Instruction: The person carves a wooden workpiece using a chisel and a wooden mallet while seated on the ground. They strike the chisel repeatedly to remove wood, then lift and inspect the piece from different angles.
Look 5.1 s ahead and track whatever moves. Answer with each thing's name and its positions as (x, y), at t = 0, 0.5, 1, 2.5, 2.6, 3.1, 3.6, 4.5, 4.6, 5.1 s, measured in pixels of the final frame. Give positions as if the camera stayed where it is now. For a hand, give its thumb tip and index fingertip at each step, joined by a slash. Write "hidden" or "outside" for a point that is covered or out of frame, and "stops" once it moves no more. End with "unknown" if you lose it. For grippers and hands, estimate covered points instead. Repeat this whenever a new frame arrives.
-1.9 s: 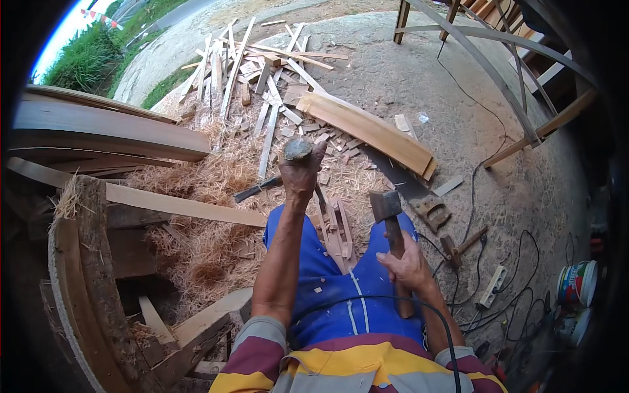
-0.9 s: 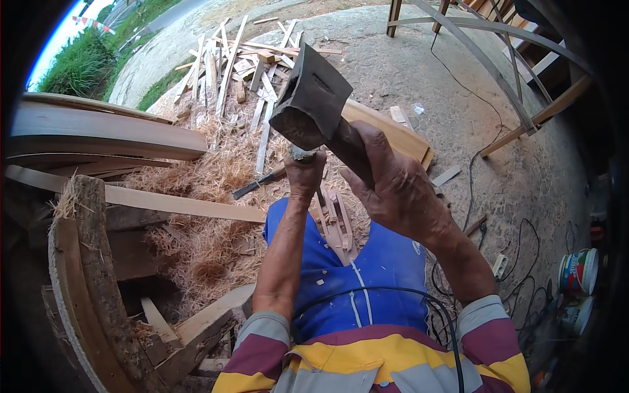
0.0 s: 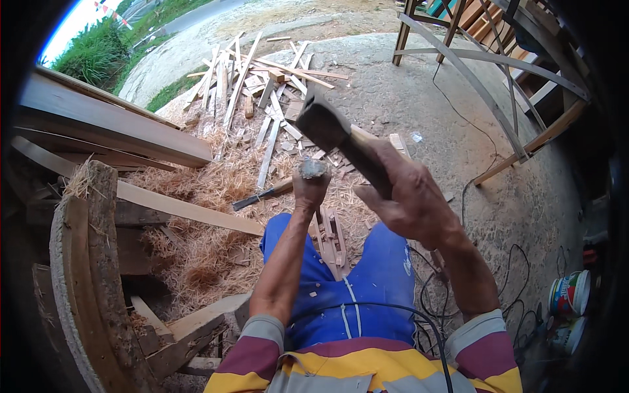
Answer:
hatchet with wooden handle: (351, 147) (353, 199) (338, 188) (380, 143) (345, 156) (541, 132) (567, 133) (325, 150) (328, 141) (336, 154)
chisel with mushroomed wooden handle: (314, 188) (325, 228) (306, 175) (315, 195) (316, 195) (320, 195) (322, 198) (312, 188) (316, 191) (319, 194)
left hand: (328, 175)/(328, 168) (341, 199)/(338, 196) (317, 153)/(313, 152) (329, 179)/(331, 175) (331, 178)/(332, 174) (340, 178)/(333, 183) (340, 179)/(333, 187) (334, 171)/(327, 173) (336, 172)/(328, 177) (335, 165)/(330, 165)
right hand: (360, 186)/(364, 146) (367, 224)/(367, 201) (353, 216)/(358, 194) (372, 193)/(390, 139) (365, 197)/(367, 154) (540, 71)/(544, 66) (512, 102)/(548, 67) (341, 184)/(342, 152) (344, 175)/(345, 150) (350, 185)/(351, 159)

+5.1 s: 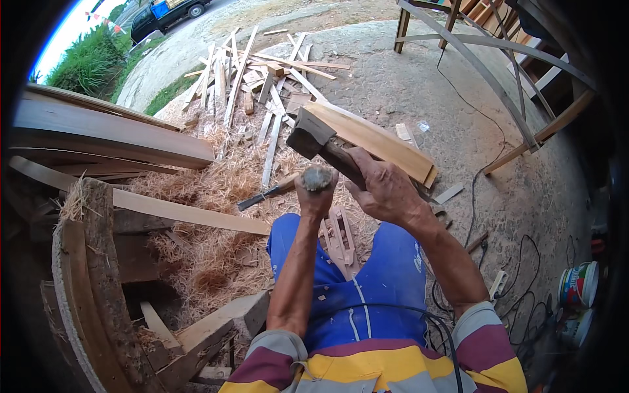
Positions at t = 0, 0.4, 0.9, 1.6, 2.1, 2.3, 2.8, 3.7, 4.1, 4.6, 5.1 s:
hatchet with wooden handle: (332, 153) (332, 168) (405, 207) (394, 230) (388, 211) (338, 211) (335, 201) (376, 231) (390, 225) (382, 232) (367, 206)
chisel with mushroomed wooden handle: (317, 194) (317, 193) (293, 181) (291, 192) (320, 206) (321, 217) (315, 207) (304, 175) (312, 173) (302, 184) (312, 181)
left hand: (333, 161)/(327, 162) (325, 160)/(324, 155) (323, 151)/(312, 163) (299, 165)/(299, 179) (340, 184)/(330, 193) (334, 191)/(335, 187) (330, 186)/(325, 172) (311, 144)/(306, 148) (330, 166)/(321, 153) (317, 158)/(312, 169) (322, 153)/(320, 159)
right hand: (350, 185)/(349, 157) (368, 185)/(358, 167) (390, 238)/(398, 213) (380, 250)/(384, 232) (380, 242)/(396, 205) (370, 235)/(361, 207) (358, 215)/(360, 192) (372, 252)/(377, 230) (377, 245)/(385, 224) (370, 253)/(376, 236) (356, 225)/(362, 198)

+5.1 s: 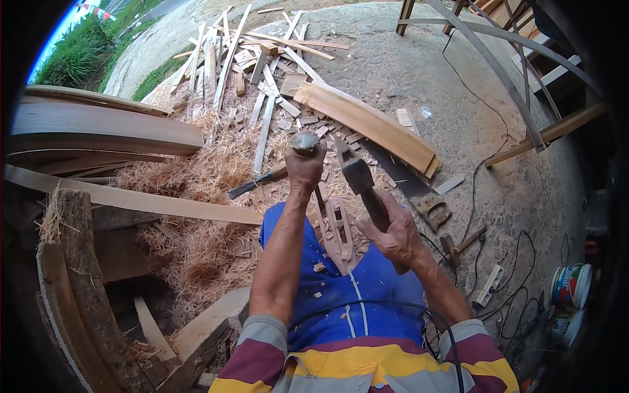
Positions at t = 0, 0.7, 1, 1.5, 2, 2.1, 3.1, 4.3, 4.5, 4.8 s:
hatchet with wooden handle: (372, 203) (320, 116) (333, 58) (321, 69) (326, 117) (320, 32) (346, 48) (389, 211) (397, 216) (412, 210)
chisel with mushroomed wooden handle: (312, 170) (305, 168) (316, 167) (306, 172) (312, 175) (308, 176) (312, 176) (345, 215) (365, 206) (386, 188)
left hand: (322, 140)/(321, 146) (315, 138)/(314, 143) (317, 135)/(314, 140) (314, 140)/(311, 149) (318, 147)/(316, 154) (318, 144)/(315, 152) (326, 147)/(323, 154) (361, 198)/(354, 197) (367, 268)/(353, 229) (323, 218)/(291, 198)
right hand: (360, 223)/(367, 194) (344, 124)/(336, 116) (326, 86)/(328, 79) (330, 91)/(327, 72) (347, 129)/(338, 118) (313, 52)/(318, 38) (350, 65)/(355, 58) (374, 237)/(374, 210) (381, 236)/(384, 212) (398, 223)/(404, 212)

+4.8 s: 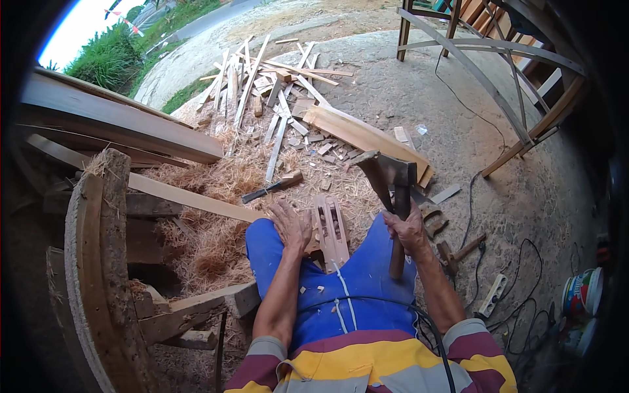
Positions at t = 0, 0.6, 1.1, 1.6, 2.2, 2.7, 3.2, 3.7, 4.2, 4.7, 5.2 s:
hatchet with wooden handle: (402, 202) (378, 197) (356, 197) (372, 222) (383, 228) (379, 228) (338, 218) (340, 222) (523, 216) (376, 222) (331, 225)
chisel with mushroomed wooden handle: (379, 183) (355, 186) (326, 186) (308, 198) (316, 212) (320, 208) (324, 225) (327, 224) (329, 223) (334, 240) (324, 254)
slotted wooden workpiece: (331, 232) (339, 234) (338, 246) stops
left hand: (331, 217)/(305, 198) (354, 239)/(332, 226) (287, 204)/(298, 198) (324, 191)/(311, 181) (334, 196)/(327, 204) (337, 195)/(333, 202) (347, 211)/(340, 201) (347, 212)/(344, 207) (351, 214)/(347, 211) (350, 217)/(343, 222) (345, 249)/(343, 239)
right hand: (389, 213)/(395, 205) (364, 209)/(368, 203) (341, 212)/(346, 202) (357, 233)/(362, 225) (370, 237)/(376, 234) (361, 247)/(370, 227) (359, 240)/(353, 212) (357, 240)/(360, 210) (434, 208)/(470, 171) (361, 242)/(371, 219) (324, 250)/(323, 232)

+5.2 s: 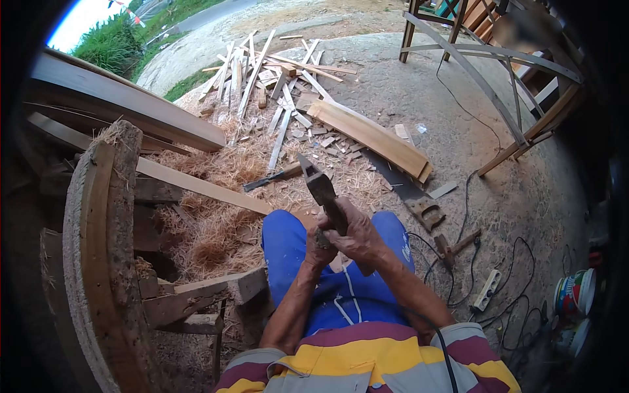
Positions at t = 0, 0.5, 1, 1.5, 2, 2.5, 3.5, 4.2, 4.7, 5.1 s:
hatchet with wooden handle: (333, 210) (372, 226) (399, 224) (396, 222) (382, 217) (344, 178) (354, 178) (373, 212) (385, 224) (381, 226)
chisel with mushroomed wooden handle: (323, 242) (344, 271) (314, 175) (310, 198) (323, 193) (323, 206) (322, 190) (325, 188) (297, 168) (304, 170)
left hand: (344, 236)/(343, 226) (352, 254)/(348, 250) (327, 171)/(313, 157) (323, 177)/(321, 187) (339, 181)/(333, 187) (339, 189)/(337, 186) (343, 180)/(337, 184) (343, 178)/(334, 187) (315, 144)/(305, 152) (316, 150)/(313, 160)
right hand: (327, 235)/(326, 217) (355, 253)/(359, 241) (381, 242)/(387, 228) (377, 241)/(384, 226) (368, 239)/(372, 218) (368, 202)/(366, 169) (360, 202)/(366, 175) (367, 232)/(374, 211) (374, 241)/(379, 228) (369, 244)/(374, 230)

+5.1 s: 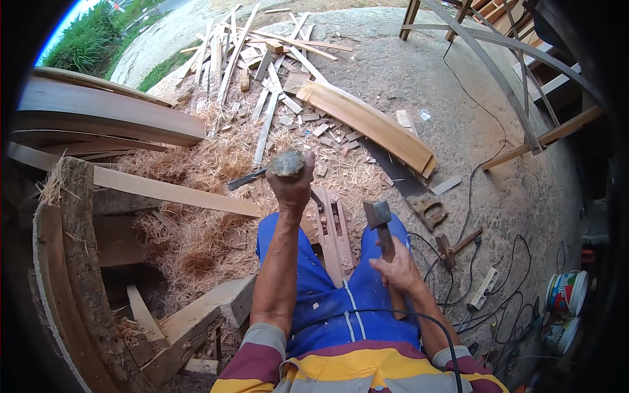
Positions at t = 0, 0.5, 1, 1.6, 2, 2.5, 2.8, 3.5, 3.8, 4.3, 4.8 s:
hatchet with wooden handle: (385, 241) (352, 196) (300, 118) (331, 138) (317, 118) (327, 128) (320, 72) (356, 148) (375, 167) (329, 144) (386, 197)
chisel with mushroomed wooden handle: (297, 180) (308, 184) (314, 181) (319, 168) (313, 160) (318, 174) (312, 174) (323, 194) (315, 179) (314, 182) (326, 184)
left hand: (312, 154)/(308, 166) (329, 165)/(324, 162) (332, 167)/(328, 170) (333, 145)/(330, 145) (326, 139)/(325, 140) (326, 150)/(321, 150) (320, 148)/(316, 148) (328, 161)/(321, 163) (317, 150)/(315, 155) (318, 154)/(314, 155) (330, 146)/(329, 153)
right hand: (372, 262)/(377, 243) (361, 218)/(363, 186) (324, 150)/(323, 130) (358, 153)/(348, 138) (337, 122)/(331, 109) (349, 142)/(341, 132) (331, 97)/(331, 82) (355, 168)/(352, 146) (366, 183)/(372, 162) (349, 161)/(344, 147) (375, 207)/(381, 195)

